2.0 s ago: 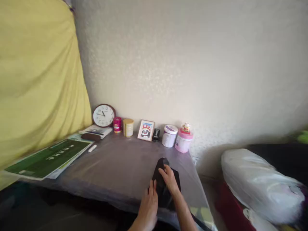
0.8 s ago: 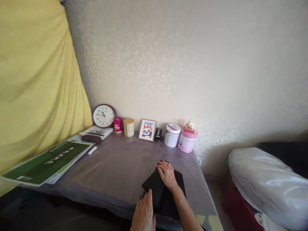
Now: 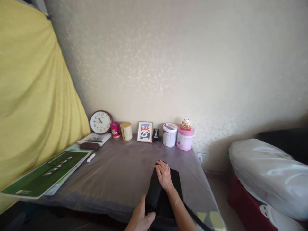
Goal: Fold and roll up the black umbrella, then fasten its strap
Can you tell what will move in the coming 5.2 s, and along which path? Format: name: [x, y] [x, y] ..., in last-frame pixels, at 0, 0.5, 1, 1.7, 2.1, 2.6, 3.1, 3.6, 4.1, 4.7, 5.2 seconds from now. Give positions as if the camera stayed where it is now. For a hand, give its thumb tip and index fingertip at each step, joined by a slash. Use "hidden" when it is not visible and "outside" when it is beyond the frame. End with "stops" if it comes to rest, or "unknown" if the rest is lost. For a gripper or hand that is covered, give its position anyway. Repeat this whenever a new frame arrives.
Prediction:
left hand: [152, 214]/[152, 197] [151, 210]/[148, 183] [152, 210]/[150, 184] [153, 209]/[148, 186] [152, 218]/[148, 186] [149, 217]/[149, 190] [150, 215]/[150, 196] [154, 212]/[153, 186] [152, 217]/[150, 189] stops
right hand: [157, 168]/[153, 168] [156, 169]/[152, 169] [156, 169]/[152, 170] [181, 179]/[180, 181] [177, 182]/[178, 179] [160, 169]/[161, 169] [153, 173]/[151, 175] [153, 174]/[150, 177] [153, 173]/[150, 175] [182, 181]/[181, 180] [171, 182]/[172, 178]

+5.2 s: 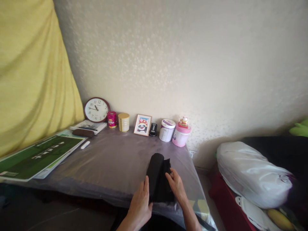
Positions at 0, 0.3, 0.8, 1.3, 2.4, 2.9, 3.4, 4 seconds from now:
right hand: [167, 172]/[167, 169] [156, 165]/[157, 161] [150, 167]/[148, 166] [148, 174]/[144, 174] [172, 171]/[169, 174] [165, 172]/[165, 168] [153, 168]/[154, 163] [147, 174]/[144, 179]

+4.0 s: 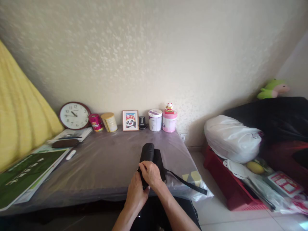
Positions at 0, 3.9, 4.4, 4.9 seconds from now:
right hand: [141, 163]/[140, 169] [153, 150]/[154, 148] [153, 155]/[153, 152] [155, 154]/[154, 152]

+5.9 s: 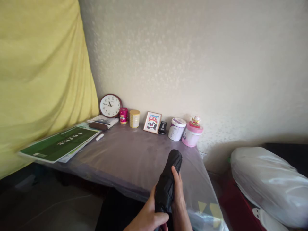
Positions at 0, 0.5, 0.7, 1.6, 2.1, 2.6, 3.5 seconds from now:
black folding umbrella: [167, 181] [167, 180] [167, 177] [164, 178] [158, 174] [158, 174] [156, 176]
left hand: [166, 218]/[162, 185] [164, 215]/[158, 182] [159, 217]/[158, 182] [160, 195]/[151, 173] [149, 192]/[153, 172] [149, 193]/[155, 176] [138, 203]/[145, 176]
right hand: [173, 167]/[170, 166] [172, 168]/[169, 167] [168, 169]/[170, 166] [166, 170]/[167, 166] [159, 175]/[157, 169] [160, 175]/[155, 175] [165, 166]/[162, 164]

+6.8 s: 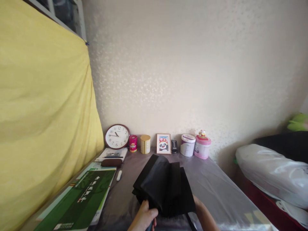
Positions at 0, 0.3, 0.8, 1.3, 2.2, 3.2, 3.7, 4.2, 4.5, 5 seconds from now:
black folding umbrella: [162, 186] [163, 185] [166, 189] [168, 191] [167, 192] [168, 195] [171, 195] [168, 193] stops
left hand: [158, 210]/[157, 206] [157, 207]/[157, 199] [155, 215]/[155, 193] [147, 224]/[156, 197] [151, 219]/[158, 204] [154, 225]/[160, 195] [156, 228]/[161, 194] [158, 228]/[160, 194] [159, 228]/[159, 201] [157, 228]/[158, 194]

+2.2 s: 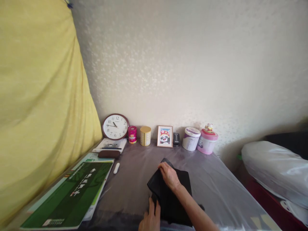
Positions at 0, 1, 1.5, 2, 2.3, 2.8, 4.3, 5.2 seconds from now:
left hand: [149, 219]/[157, 201] [152, 226]/[160, 193] [153, 229]/[160, 192] [155, 229]/[159, 192] [156, 228]/[158, 198] [154, 230]/[157, 193] [155, 227]/[155, 198] [158, 223]/[162, 193]
right hand: [162, 167]/[158, 168] [161, 168]/[159, 171] [190, 176]/[189, 176] unknown

